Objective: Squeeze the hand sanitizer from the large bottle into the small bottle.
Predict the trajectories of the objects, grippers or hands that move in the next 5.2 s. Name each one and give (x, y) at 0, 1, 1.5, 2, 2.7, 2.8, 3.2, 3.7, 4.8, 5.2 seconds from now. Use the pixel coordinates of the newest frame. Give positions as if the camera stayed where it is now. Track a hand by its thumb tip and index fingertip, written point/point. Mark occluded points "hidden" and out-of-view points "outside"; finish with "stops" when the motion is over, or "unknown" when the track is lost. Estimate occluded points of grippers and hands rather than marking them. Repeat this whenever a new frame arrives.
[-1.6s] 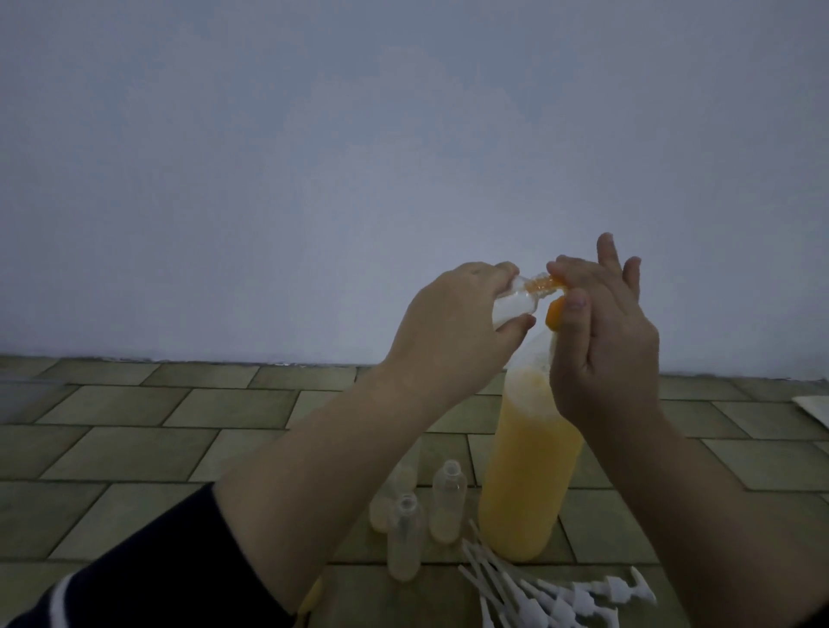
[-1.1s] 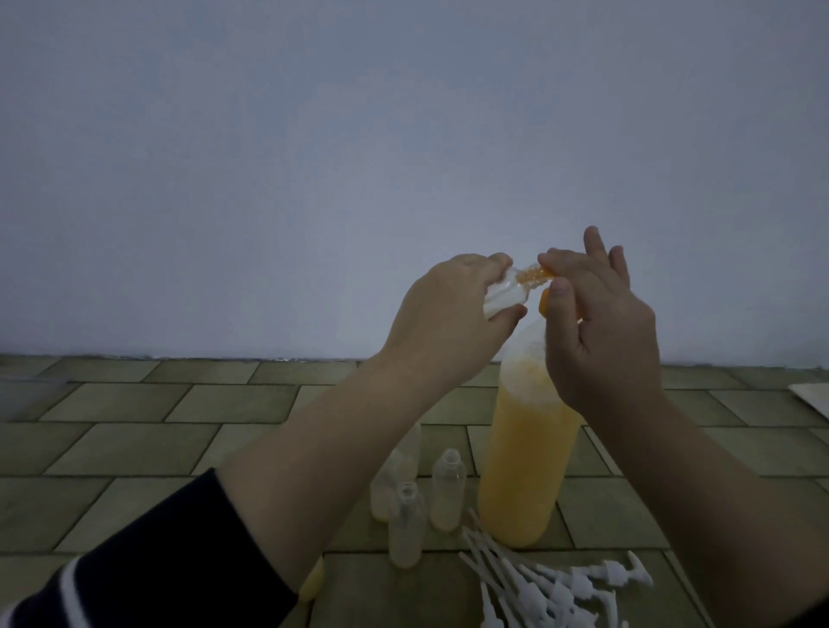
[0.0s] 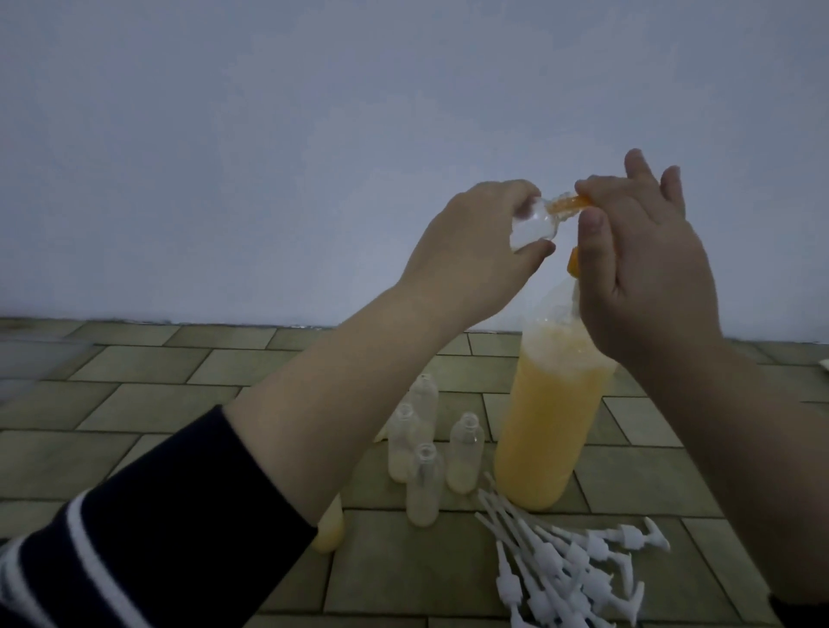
small clear plastic bottle: (521, 230) (370, 470) stops
small clear plastic bottle: hidden (371, 397) (371, 397) (366, 396) (501, 256) (506, 244) (517, 230) (513, 232) (524, 232) (518, 226)
left hand: (554, 232)/(541, 192) (379, 459)/(382, 427) (377, 381)/(370, 338) (378, 383)/(365, 357) (524, 268)/(505, 235) (535, 256)/(514, 219) (546, 249)/(521, 181) (545, 246)/(521, 185) (555, 250)/(533, 185) (549, 243)/(530, 179)
right hand: (597, 206)/(585, 189) (615, 202)/(594, 183) (612, 202)/(594, 183) (597, 196)/(604, 149) (592, 197)/(585, 165) (590, 200)/(584, 165) (586, 204)/(586, 164) (602, 185)/(567, 181) (616, 200)/(578, 200) (611, 192)/(576, 191)

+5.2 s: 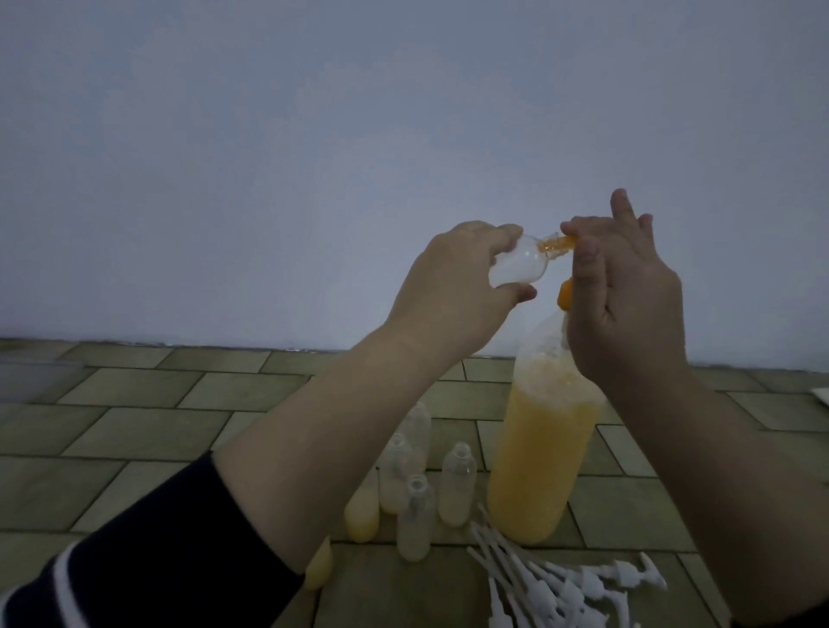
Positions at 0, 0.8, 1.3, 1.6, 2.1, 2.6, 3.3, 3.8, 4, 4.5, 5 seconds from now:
small clear plastic bottle: (506, 265) (504, 271) (505, 267) (507, 282) (506, 279) (507, 279) (356, 365) (356, 410) (357, 431) (358, 442) hidden
left hand: (537, 281)/(518, 219) (535, 284)/(517, 228) (537, 282)/(519, 220) (543, 298)/(523, 238) (545, 294)/(521, 233) (540, 295)/(521, 235) (387, 355)/(366, 317) (372, 416)/(363, 386) (373, 436)/(372, 401) (372, 434)/(382, 384) (407, 468)/(401, 432)
right hand: (594, 236)/(563, 231) (590, 235)/(557, 241) (593, 231)/(561, 237) (596, 253)/(564, 252) (587, 253)/(560, 245) (577, 261)/(563, 245) (595, 239)/(573, 227) (600, 238)/(571, 233) stops

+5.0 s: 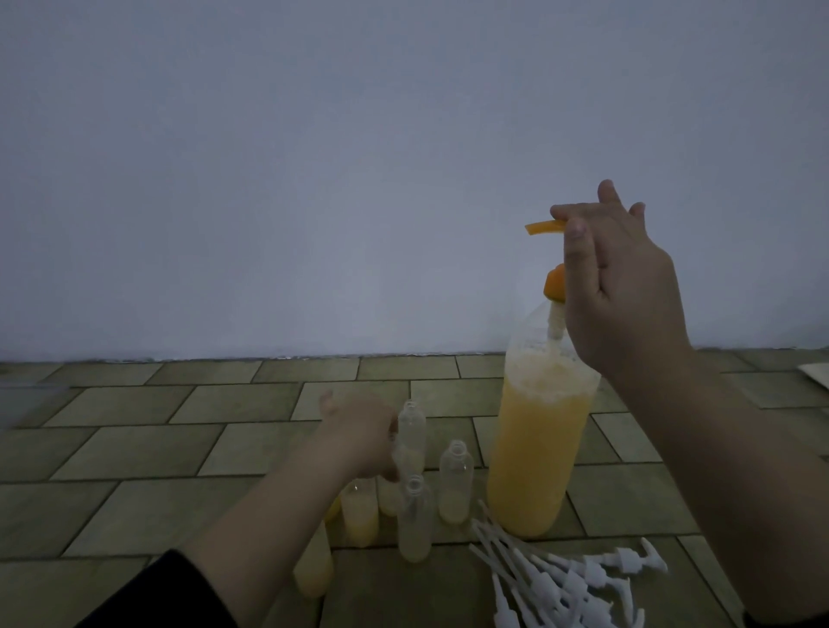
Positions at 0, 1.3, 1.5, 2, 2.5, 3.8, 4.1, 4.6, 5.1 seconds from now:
small clear plastic bottle: (391, 477) (479, 289) (493, 266) (496, 256) (488, 275) (505, 262) (502, 254) stops
left hand: (404, 468)/(396, 432) (493, 294)/(482, 249) (505, 274)/(493, 223) (516, 272)/(498, 215) (516, 286)/(497, 233) (518, 277)/(501, 218) (517, 271)/(500, 212) stops
right hand: (583, 223)/(553, 221) (579, 226)/(554, 212) (576, 227)/(552, 211) (578, 226)/(553, 211) (572, 244)/(545, 237) (577, 238)/(548, 231) (570, 224)/(543, 222) stops

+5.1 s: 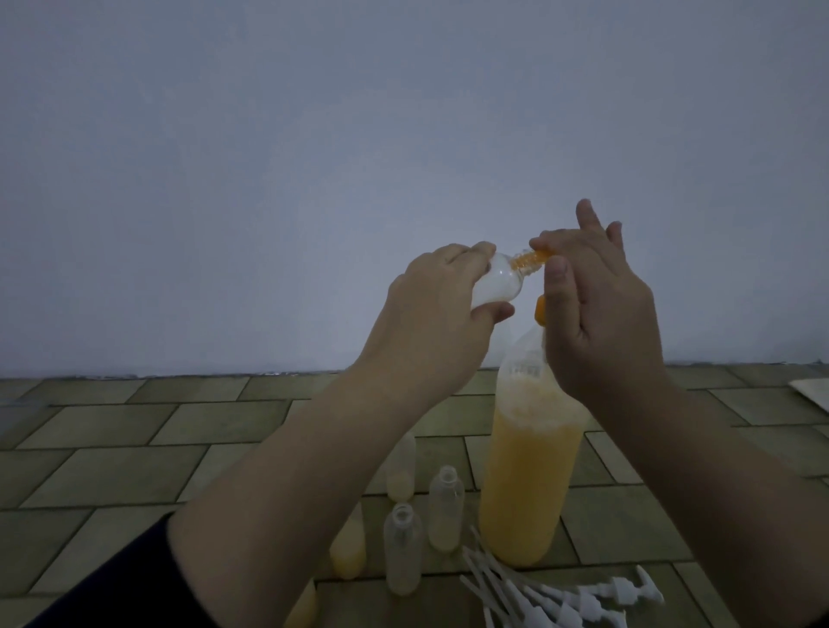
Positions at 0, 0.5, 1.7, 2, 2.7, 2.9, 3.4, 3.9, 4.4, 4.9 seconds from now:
small clear plastic bottle: (484, 285) (485, 287) (488, 311) (492, 292) (464, 309) (381, 388) (356, 569) (350, 589) hidden hidden
left hand: (510, 291)/(492, 233) (512, 296)/(494, 237) (514, 318)/(501, 277) (518, 296)/(505, 251) (492, 316)/(469, 265) (421, 373)/(398, 315) (394, 548)/(377, 499) (384, 575)/(371, 521) (414, 572)/(390, 521) (421, 519)/(411, 497)
right hand: (562, 254)/(535, 245) (563, 254)/(533, 245) (567, 276)/(536, 274) (576, 257)/(544, 251) (572, 257)/(546, 242) (567, 256)/(542, 240) (568, 255)/(537, 251) (568, 257)/(539, 248) stops

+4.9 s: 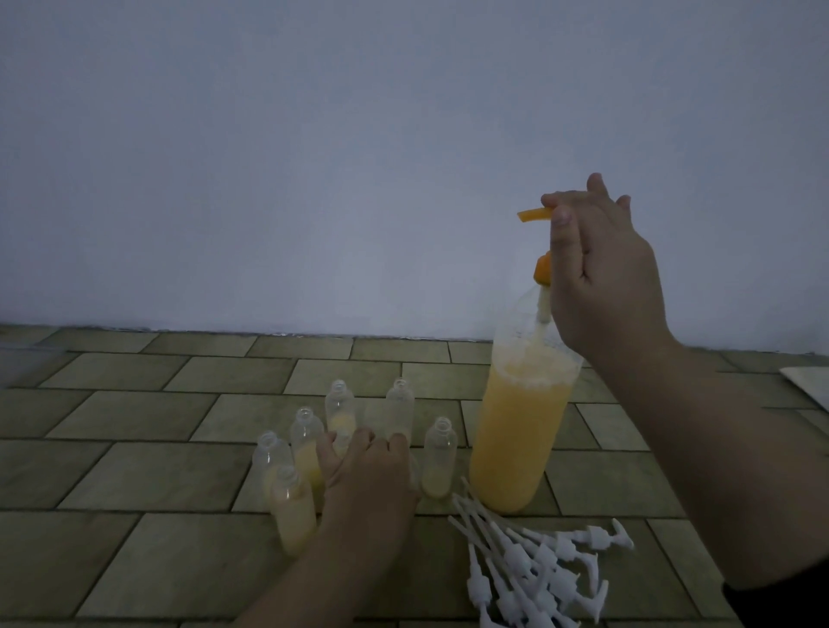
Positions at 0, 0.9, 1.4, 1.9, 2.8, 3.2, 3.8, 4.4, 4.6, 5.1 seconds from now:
small clear plastic bottle: (400, 487) (470, 275) (485, 249) (480, 259) (486, 260) (490, 252) (488, 259) (487, 254) (489, 245) (492, 246)
left hand: (416, 458)/(407, 440) (493, 278)/(473, 237) (509, 260)/(479, 197) (506, 271)/(483, 213) (509, 271)/(489, 215) (512, 263)/(491, 204) (511, 269)/(491, 212) (511, 264)/(491, 205) (514, 258)/(490, 198) (515, 260)/(495, 200)
right hand: (569, 212)/(543, 206) (568, 213)/(544, 202) (565, 213)/(541, 201) (556, 231)/(529, 230) (559, 239)/(541, 226) (564, 232)/(545, 220) (558, 234)/(542, 220) (563, 225)/(543, 211) (569, 213)/(543, 207) (581, 217)/(545, 213)

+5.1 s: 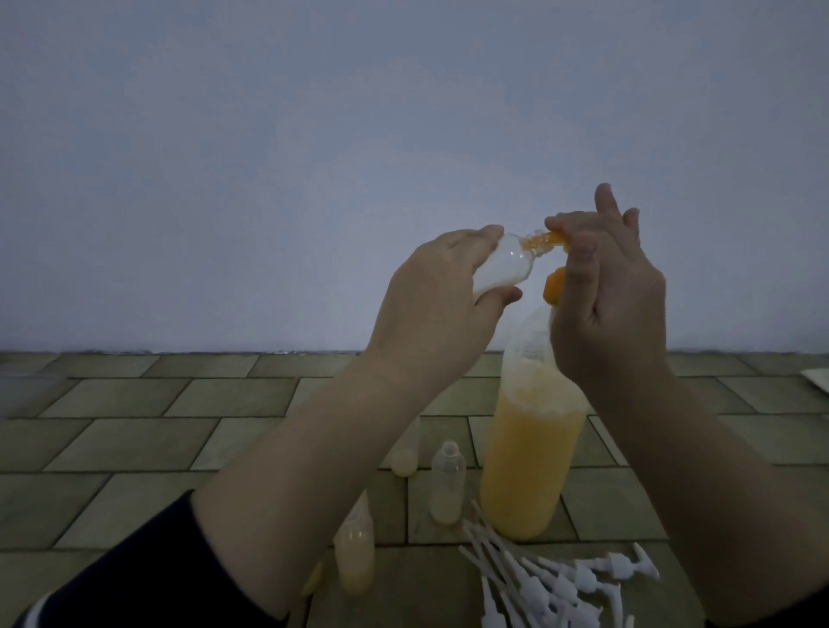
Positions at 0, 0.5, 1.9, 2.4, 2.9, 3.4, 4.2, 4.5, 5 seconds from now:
small clear plastic bottle: (494, 267) (495, 264) (496, 263) (494, 272) (451, 301) (391, 417) (384, 478) stops
left hand: (519, 280)/(495, 217) (521, 279)/(497, 213) (520, 277)/(502, 210) (521, 281)/(503, 219) (493, 289)/(478, 252) (419, 405)/(411, 371) (401, 472)/(404, 429) (420, 408)/(394, 387) (416, 446)/(407, 411)
right hand: (589, 235)/(548, 228) (578, 238)/(551, 228) (576, 241)/(552, 229) (574, 247)/(547, 237) (569, 212)/(541, 240) (572, 225)/(538, 232) stops

